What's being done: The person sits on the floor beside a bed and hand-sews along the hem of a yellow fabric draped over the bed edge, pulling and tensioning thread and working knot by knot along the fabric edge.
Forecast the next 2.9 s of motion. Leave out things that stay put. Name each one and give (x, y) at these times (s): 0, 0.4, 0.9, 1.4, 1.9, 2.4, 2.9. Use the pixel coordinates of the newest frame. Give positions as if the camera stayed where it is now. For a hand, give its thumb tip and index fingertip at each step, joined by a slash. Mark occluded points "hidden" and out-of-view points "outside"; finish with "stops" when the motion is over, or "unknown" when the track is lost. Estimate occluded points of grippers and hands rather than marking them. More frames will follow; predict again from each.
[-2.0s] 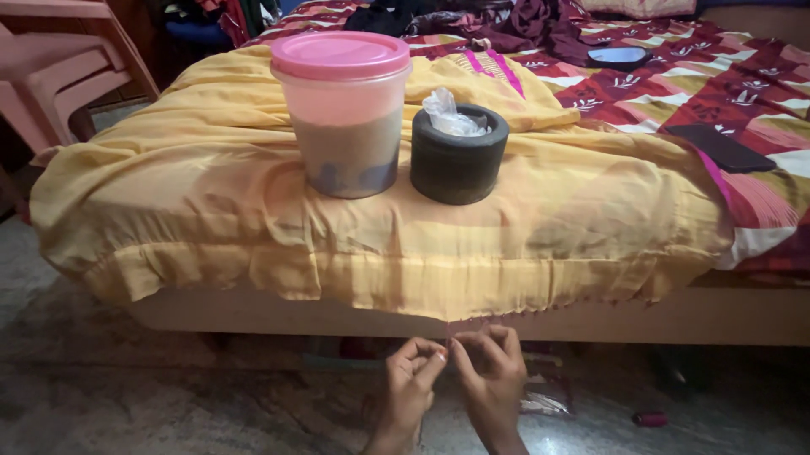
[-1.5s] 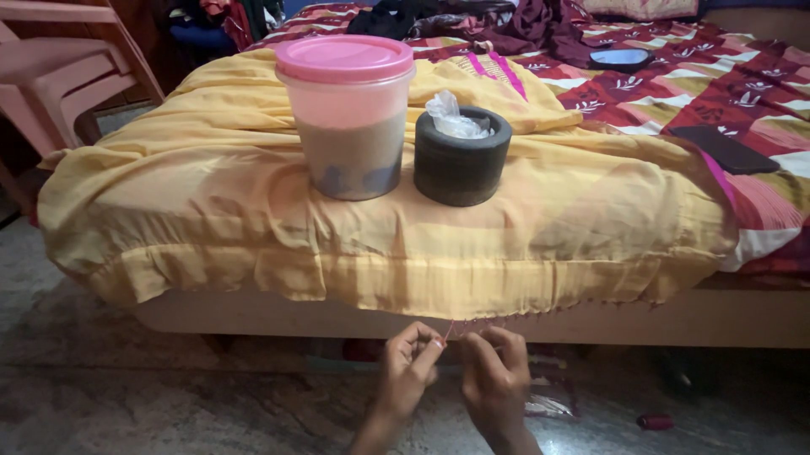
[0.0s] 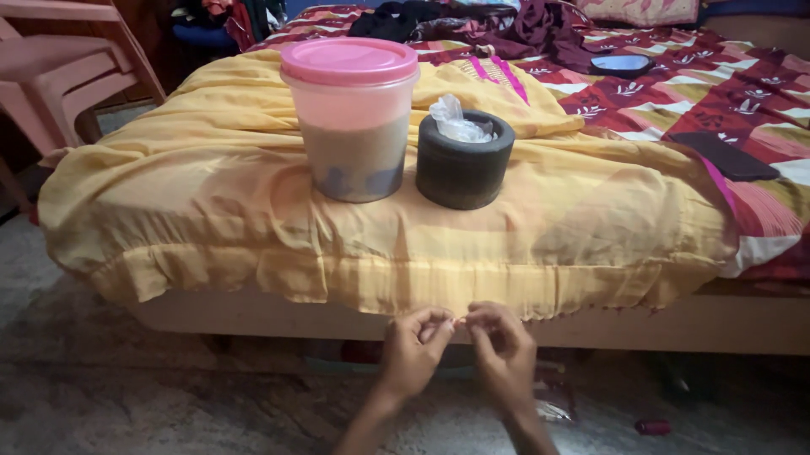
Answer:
red thread with needle: (459, 322) (453, 340) (437, 338) (442, 344) (447, 331) (462, 334) (464, 334)
left hand: (450, 324)/(452, 324) (440, 345)/(439, 335) (431, 339)/(431, 341) (429, 324)/(443, 336) (441, 317)/(454, 339) (457, 340)/(457, 333) (459, 330)/(459, 325)
right hand: (469, 325)/(469, 320) (460, 350)/(460, 345) (472, 340)/(462, 342) (463, 355)/(467, 346) (458, 365)/(453, 351) (469, 334)/(463, 334) (476, 346)/(478, 337)

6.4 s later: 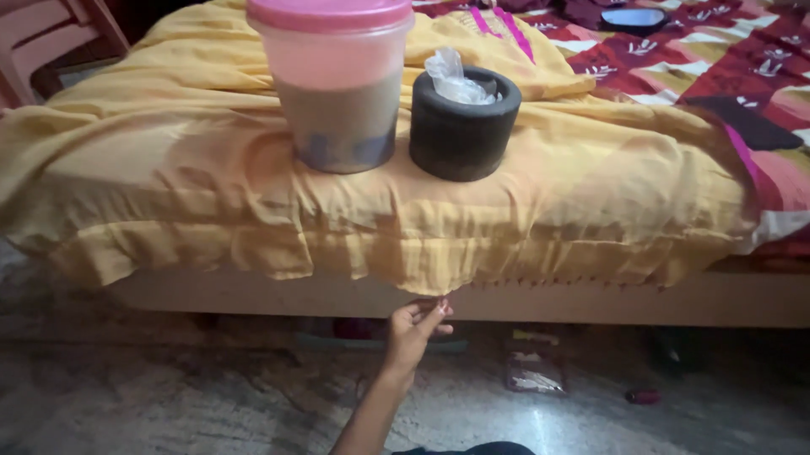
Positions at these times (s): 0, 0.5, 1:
left hand: (440, 304)/(446, 303) (436, 318)/(441, 317) (434, 320)/(440, 322)

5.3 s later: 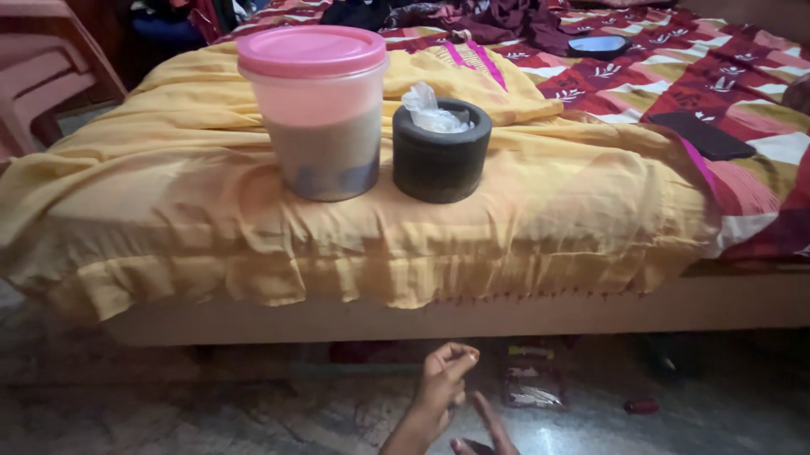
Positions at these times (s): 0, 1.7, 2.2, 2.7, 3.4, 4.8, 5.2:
red thread with needle: (471, 355) hidden hidden hidden (396, 383) stops

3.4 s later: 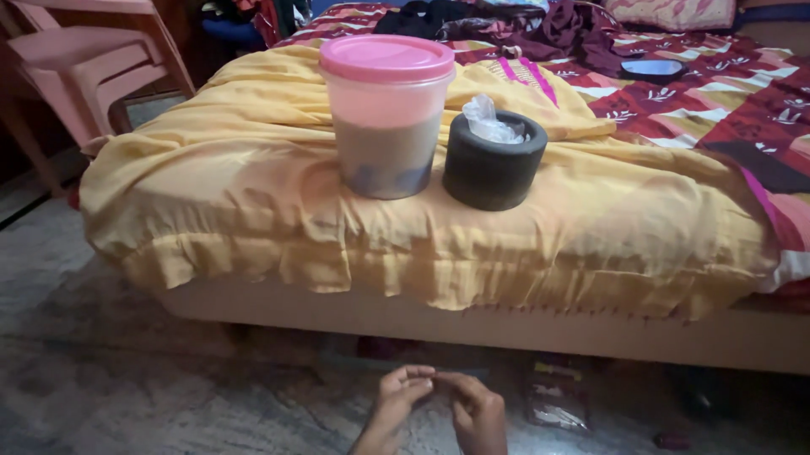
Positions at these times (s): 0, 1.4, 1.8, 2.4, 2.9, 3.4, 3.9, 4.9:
red thread with needle: (434, 377) (440, 372) (438, 372) (444, 363) (449, 355) (466, 344) (455, 329) (453, 325)
left hand: (428, 384)/(430, 373) (428, 368)/(429, 351) (431, 373)/(431, 352) (431, 371)/(430, 353) (437, 364)/(439, 354) (454, 311)/(452, 309) (448, 319)/(453, 322) (446, 317)/(447, 327)
right hand: (455, 397)/(442, 375) (454, 382)/(454, 375) (447, 379)/(446, 371) (435, 368)/(439, 359) (464, 353)/(463, 351) (484, 352)/(481, 340) (457, 340)/(456, 329) (457, 339)/(457, 329)

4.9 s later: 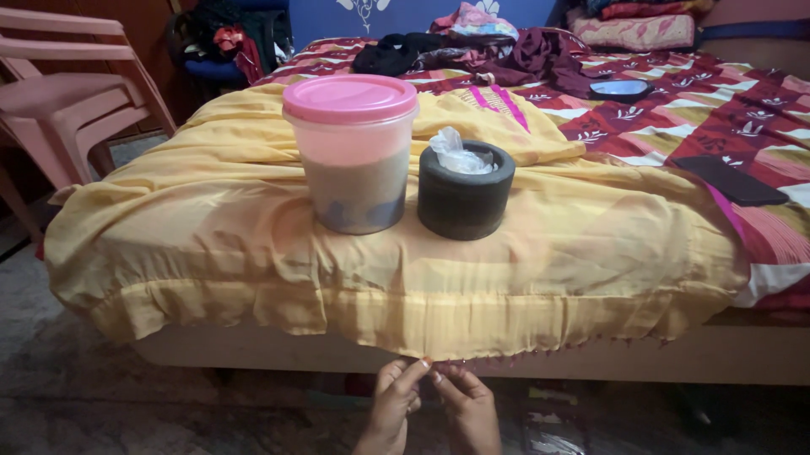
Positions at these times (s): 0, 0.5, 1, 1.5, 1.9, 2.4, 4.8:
red thread with needle: (433, 367) (429, 367) (434, 370) (438, 369) (434, 369) (434, 367) outside
left hand: (423, 360)/(424, 370) (420, 361)/(425, 370) (422, 362)/(418, 372) (423, 362)/(415, 372) (422, 361)/(418, 374) (424, 363)/(425, 371) (379, 442)/(383, 437)
right hand: (439, 379)/(438, 369) (434, 378)/(430, 371) (441, 385)/(442, 375) (441, 383)/(443, 374) (439, 380)/(438, 372) (440, 377)/(450, 369) outside

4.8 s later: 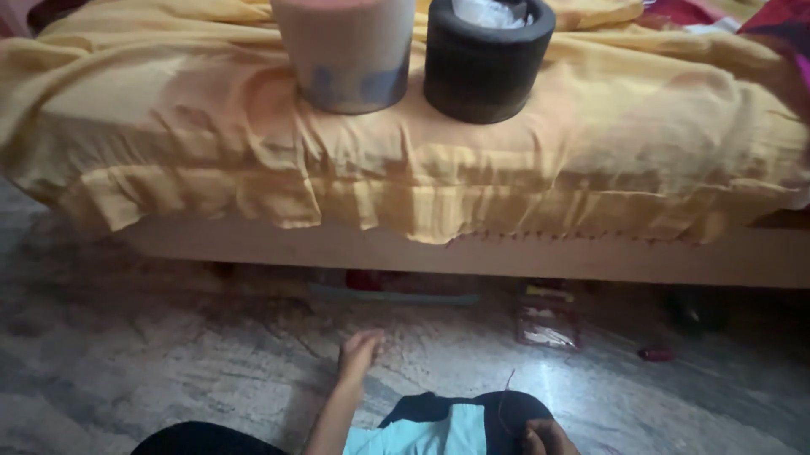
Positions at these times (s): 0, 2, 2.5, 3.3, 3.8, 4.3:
red thread with needle: (506, 394) hidden hidden (472, 367) (421, 337) (415, 336)
left hand: (377, 338)/(381, 333) (141, 432)/(145, 424) (167, 393)/(164, 394) (402, 347)/(408, 343) (403, 329)/(412, 315) (407, 339)/(409, 313)

